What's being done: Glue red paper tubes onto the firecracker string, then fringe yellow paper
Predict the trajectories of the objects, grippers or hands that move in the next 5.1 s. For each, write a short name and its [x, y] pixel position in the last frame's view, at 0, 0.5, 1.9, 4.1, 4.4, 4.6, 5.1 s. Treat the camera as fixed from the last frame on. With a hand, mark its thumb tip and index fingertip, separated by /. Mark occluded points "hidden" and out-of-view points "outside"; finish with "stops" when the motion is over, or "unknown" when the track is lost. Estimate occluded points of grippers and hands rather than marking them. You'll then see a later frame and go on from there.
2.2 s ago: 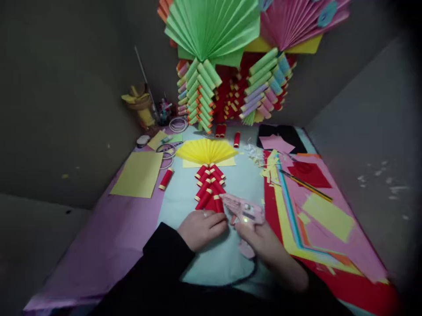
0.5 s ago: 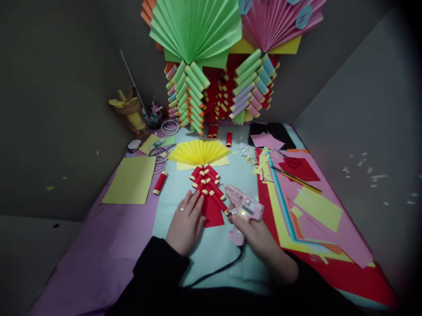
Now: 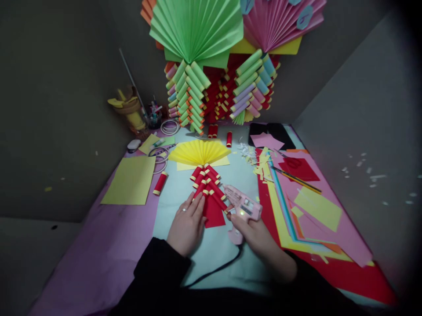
pink hot glue gun: [243, 207] [249, 206] [207, 191] [130, 159] stops
left hand: [202, 216]/[206, 196] [185, 209]/[191, 199] [195, 224]/[199, 216] [129, 174]/[143, 173] stops
right hand: [230, 214]/[226, 209] [234, 211]/[231, 207] [200, 235]/[192, 199] unknown

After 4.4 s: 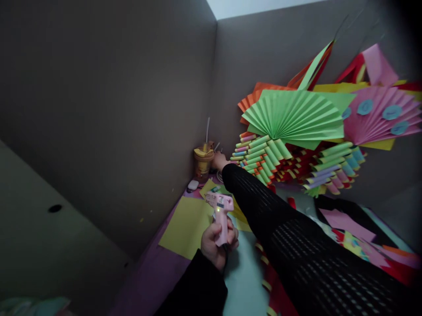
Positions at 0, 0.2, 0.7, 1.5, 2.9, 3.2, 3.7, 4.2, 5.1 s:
pink hot glue gun: [220, 207] [221, 208] [227, 210] [272, 250] outside outside outside outside outside
red firecracker string with yellow fan: [260, 248] [260, 248] [260, 248] [260, 248] [260, 248] [276, 247] [276, 245] stops
translucent glue stick: hidden hidden [235, 170] [329, 284] outside outside outside outside outside
left hand: [221, 226]/[230, 228] [220, 226]/[230, 227] [229, 231]/[236, 232] [280, 292]/[278, 282] outside [302, 311]/[296, 299] outside/[309, 291] outside/[304, 288] outside/[304, 290]
right hand: [208, 161]/[210, 157] [209, 159]/[211, 157] [245, 171]/[240, 171] [352, 303]/[340, 291] outside outside outside outside outside

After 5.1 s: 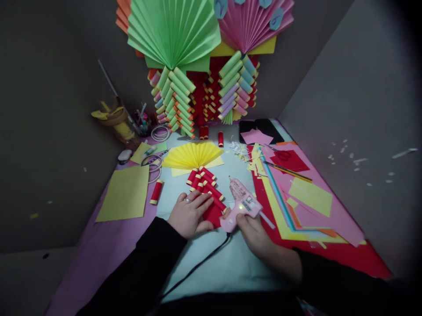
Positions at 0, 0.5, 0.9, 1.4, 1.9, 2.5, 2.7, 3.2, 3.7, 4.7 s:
pink hot glue gun: [243, 204] [243, 202] [245, 204] [249, 206] [247, 205] [239, 200] [237, 201] [241, 202] [240, 202] [234, 210]
red firecracker string with yellow fan: [200, 177] [200, 177] [206, 176] [209, 177] [204, 183] [199, 180] [197, 179] [198, 178] [199, 178] [200, 174]
translucent glue stick: [266, 219] [266, 219] [270, 223] [274, 225] [271, 223] [263, 214] [261, 215] [264, 218] [264, 217] [258, 215]
left hand: [217, 228]/[213, 198] [214, 226]/[212, 199] [212, 193]/[210, 191] [210, 184]/[209, 188] [158, 198]/[155, 198] [193, 219]/[198, 214] [185, 215]/[192, 210] [214, 225]/[214, 204] [214, 226]/[214, 203] [214, 216]/[218, 203]
right hand: [236, 213]/[227, 209] [236, 213]/[228, 202] [240, 216]/[227, 208] [244, 219]/[228, 207] [242, 216]/[228, 210] [234, 211]/[221, 214] [232, 212]/[219, 215] [235, 213]/[222, 215] [234, 213]/[223, 211] [234, 219]/[224, 217]

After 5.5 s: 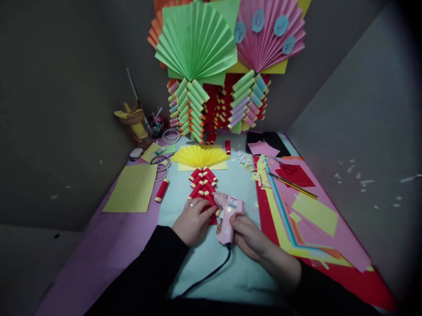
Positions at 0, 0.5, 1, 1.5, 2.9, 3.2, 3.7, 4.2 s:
pink hot glue gun: [229, 210] [228, 210] [230, 215] [230, 215] [234, 219] stops
translucent glue stick: [253, 213] [251, 213] [254, 218] [253, 219] [256, 221] stops
right hand: [231, 215]/[223, 220] [229, 216]/[221, 222] [231, 221]/[224, 227] [231, 223]/[222, 220] [232, 226]/[228, 226] [233, 225]/[226, 223] [234, 223]/[227, 220] [234, 224]/[229, 226]

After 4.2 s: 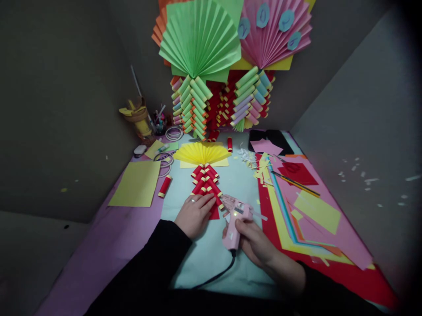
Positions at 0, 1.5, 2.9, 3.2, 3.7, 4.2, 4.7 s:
pink hot glue gun: [237, 213] [238, 205] [246, 207] [246, 208] [242, 205] [238, 202] [240, 205]
translucent glue stick: [260, 216] [260, 216] [267, 227] [268, 228] [263, 222] [258, 218] [261, 222]
left hand: [210, 212]/[217, 199] [201, 203]/[204, 190] [191, 211]/[190, 200] [203, 211]/[205, 203] [207, 213]/[209, 204] [208, 212]/[211, 209] [197, 213]/[199, 210]
right hand: [235, 219]/[230, 221] [234, 210]/[229, 204] [243, 213]/[239, 194] [242, 214]/[236, 196] [239, 211]/[231, 199] [235, 208]/[228, 195] [237, 211]/[227, 199]

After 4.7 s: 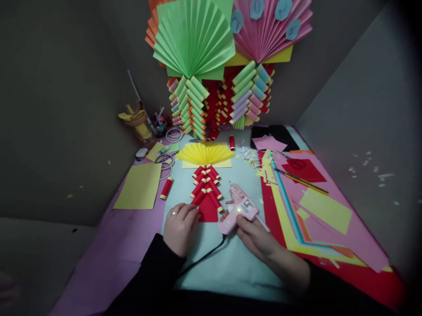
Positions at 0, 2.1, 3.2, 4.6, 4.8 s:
pink hot glue gun: [241, 206] [244, 212] [218, 216] [206, 214] [206, 214]
translucent glue stick: [263, 224] [267, 233] [241, 217] [222, 206] [222, 206]
left hand: [199, 214]/[200, 211] [209, 231]/[209, 223] [194, 217]/[196, 214] [195, 219]/[196, 218] [195, 219]/[196, 217]
right hand: [237, 213]/[228, 200] [238, 221]/[231, 205] [217, 225]/[212, 222] [202, 220]/[204, 225] [202, 221]/[204, 225]

